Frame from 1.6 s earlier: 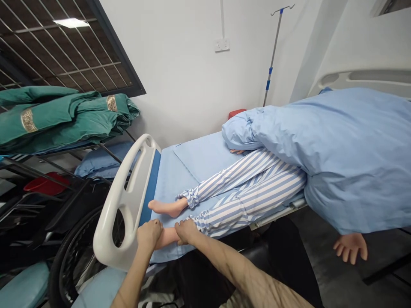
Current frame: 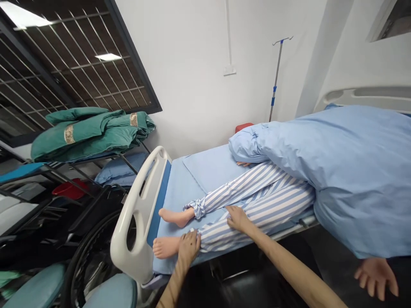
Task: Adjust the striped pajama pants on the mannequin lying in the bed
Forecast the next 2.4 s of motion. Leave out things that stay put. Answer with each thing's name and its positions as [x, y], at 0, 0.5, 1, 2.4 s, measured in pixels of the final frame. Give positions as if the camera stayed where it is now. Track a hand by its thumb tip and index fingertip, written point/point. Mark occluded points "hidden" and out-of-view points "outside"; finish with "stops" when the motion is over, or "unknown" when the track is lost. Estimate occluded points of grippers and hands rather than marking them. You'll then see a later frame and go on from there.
left hand: [195, 240]/[200, 236] [200, 206]/[199, 211] [178, 214]/[174, 213] [209, 223]/[210, 226]
right hand: [229, 216]/[225, 209] [236, 209]/[235, 210] stops

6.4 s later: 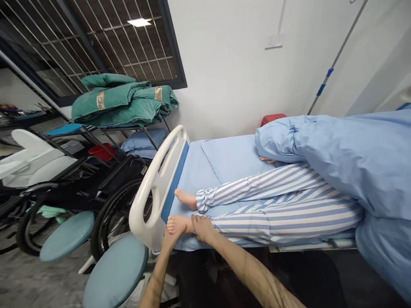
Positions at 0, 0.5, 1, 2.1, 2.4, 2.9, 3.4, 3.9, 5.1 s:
striped pajama pants: [283, 205] [283, 205] [283, 205] [283, 201] [275, 204] [270, 201] stops
right hand: [196, 236]/[191, 216] [195, 235]/[190, 217] [193, 235]/[191, 214] [250, 210]/[249, 210] [250, 211]/[249, 213] [216, 192]/[220, 196] [210, 182]/[213, 187] [213, 177]/[216, 183] [220, 174]/[224, 180]

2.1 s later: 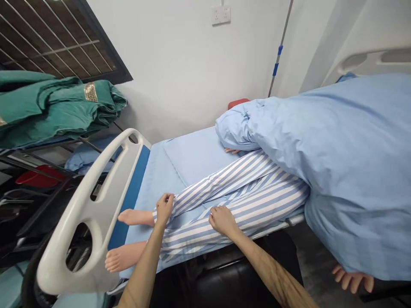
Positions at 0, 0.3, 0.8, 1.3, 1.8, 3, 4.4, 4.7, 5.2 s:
left hand: [173, 195]/[174, 199] [169, 192]/[170, 200] [171, 197]/[173, 199] [170, 196]/[173, 198] [154, 178]/[162, 187] [173, 184]/[176, 192] [182, 179]/[184, 186] [184, 178]/[186, 185] [187, 174]/[187, 180]
right hand: [211, 215]/[212, 215] [212, 216]/[212, 218] [170, 207]/[174, 211] [170, 192]/[173, 198] [171, 187]/[175, 193] [177, 183]/[183, 188] [182, 175]/[186, 180] [191, 172]/[196, 178] [194, 173]/[197, 180]

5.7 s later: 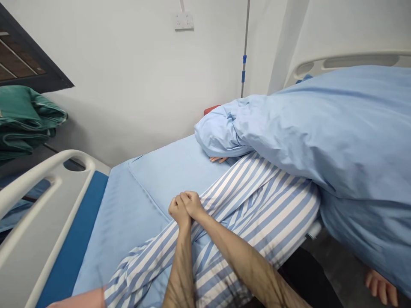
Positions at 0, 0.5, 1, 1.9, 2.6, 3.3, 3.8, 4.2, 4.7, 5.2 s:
left hand: [178, 198]/[183, 205] [182, 197]/[185, 207] [186, 195]/[188, 207] [196, 185]/[200, 193] [197, 185]/[200, 193] [201, 176]/[205, 183] [203, 179]/[208, 186] [204, 179]/[207, 187] [203, 179]/[207, 187] [211, 171]/[214, 178]
right hand: [180, 196]/[186, 204] [177, 180]/[187, 188] [193, 191]/[200, 197] [195, 184]/[201, 191] [203, 181]/[211, 186] [205, 175]/[211, 182] [205, 174]/[211, 181] [205, 163]/[214, 170] [211, 169]/[218, 176] [212, 169]/[217, 176]

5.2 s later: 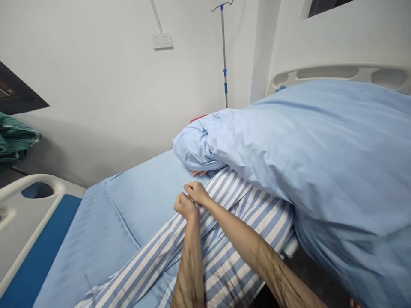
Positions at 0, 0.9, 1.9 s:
left hand: [182, 190]/[185, 198] [187, 190]/[192, 198] [193, 183]/[198, 189]
right hand: [185, 186]/[190, 194] [195, 179]/[200, 187] [194, 178]/[200, 186]

